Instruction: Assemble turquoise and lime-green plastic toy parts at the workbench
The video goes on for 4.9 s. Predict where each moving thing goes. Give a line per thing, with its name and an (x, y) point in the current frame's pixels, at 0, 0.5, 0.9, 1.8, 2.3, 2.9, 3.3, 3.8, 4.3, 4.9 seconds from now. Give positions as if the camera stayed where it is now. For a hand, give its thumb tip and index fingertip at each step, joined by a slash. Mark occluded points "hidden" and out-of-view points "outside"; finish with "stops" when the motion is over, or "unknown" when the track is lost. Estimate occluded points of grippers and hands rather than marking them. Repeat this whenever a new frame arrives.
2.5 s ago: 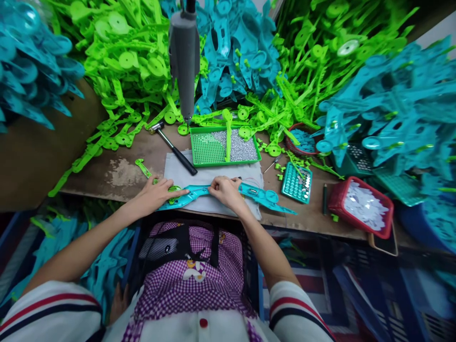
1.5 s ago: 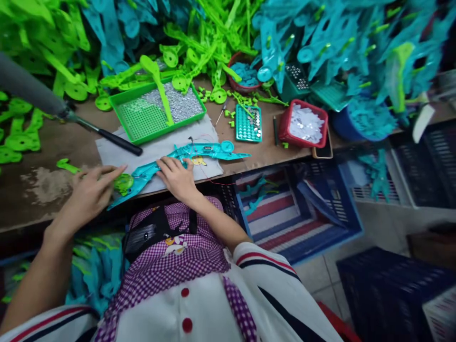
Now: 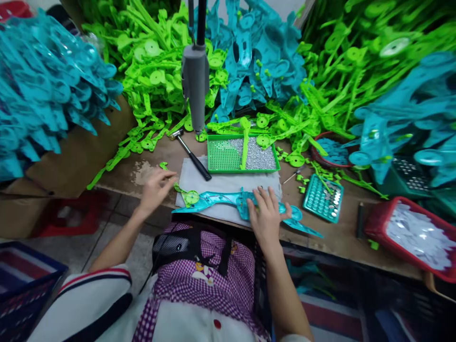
lime-green toy arm with round end: (177, 188) (174, 178) (173, 177) (173, 178) (176, 184) (179, 186) (179, 184) (179, 184) (179, 185) (176, 183)
left hand: (176, 178)/(178, 177) (170, 177)/(175, 175) (169, 176)/(172, 175) (170, 175)/(170, 174) (169, 175)/(169, 173) (165, 168)/(166, 164) (167, 167)/(167, 164) (167, 168)/(168, 165) (167, 167)/(167, 165) (165, 165)/(163, 163)
right hand: (246, 199)/(246, 189) (175, 189)/(172, 180) (176, 189)/(173, 181) (177, 190)/(171, 180) (217, 176)/(212, 176) (259, 128)/(252, 126) (252, 123)/(248, 121) (253, 120)/(254, 121) (268, 130)/(267, 132) (328, 321)/(323, 328)

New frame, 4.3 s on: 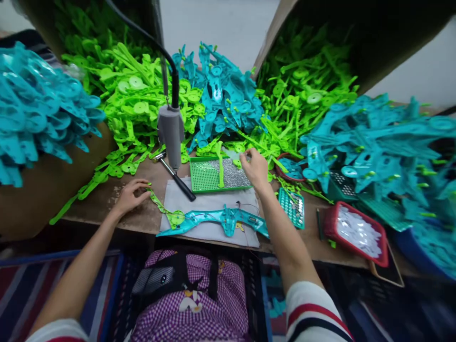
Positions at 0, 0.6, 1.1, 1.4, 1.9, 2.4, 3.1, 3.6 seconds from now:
translucent white plastic strip: hidden (330, 325) (301, 310) (343, 316) (157, 244) (143, 223) (149, 219) (148, 211)
left hand: (150, 191)/(150, 189) (149, 189)/(146, 187) (152, 191)/(148, 191) (142, 186)/(136, 183) (167, 252)/(167, 237) (147, 222)/(141, 213) (152, 216)/(147, 209) (153, 209)/(146, 201)
right hand: (241, 154)/(240, 156) (313, 329)/(311, 338) (284, 311)/(282, 316) (314, 321)/(312, 331) (173, 271)/(174, 268) (167, 218)/(165, 214) (180, 223)/(177, 218) (178, 220)/(175, 215)

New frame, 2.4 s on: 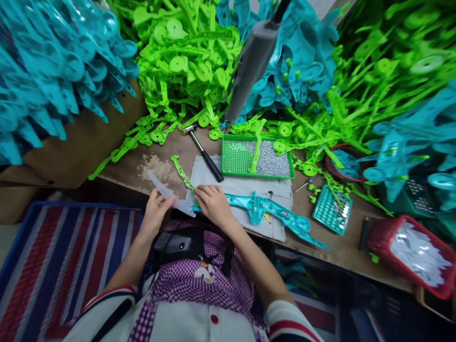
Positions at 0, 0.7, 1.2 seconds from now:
translucent white plastic strip: (170, 195) (175, 192) (174, 184)
left hand: (174, 195)/(167, 185) (180, 190)/(173, 182) (180, 183)/(172, 174)
right hand: (193, 195)/(190, 191) (206, 202)/(202, 196) (204, 199)/(201, 193)

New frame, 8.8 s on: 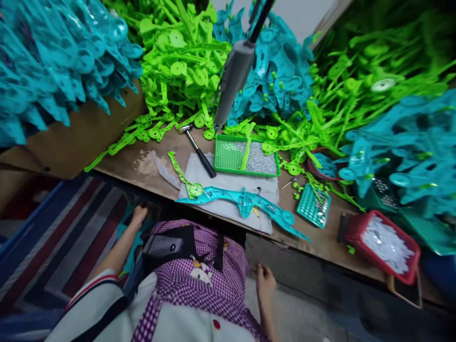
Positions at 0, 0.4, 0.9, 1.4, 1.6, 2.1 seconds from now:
left hand: (152, 201)/(151, 201) (164, 186)/(165, 184) (185, 183)/(184, 184) stops
right hand: (262, 256)/(260, 258) (206, 201)/(203, 200) (207, 174)/(205, 176) (205, 189)/(203, 191) (205, 190)/(204, 193) (205, 200)/(203, 193)

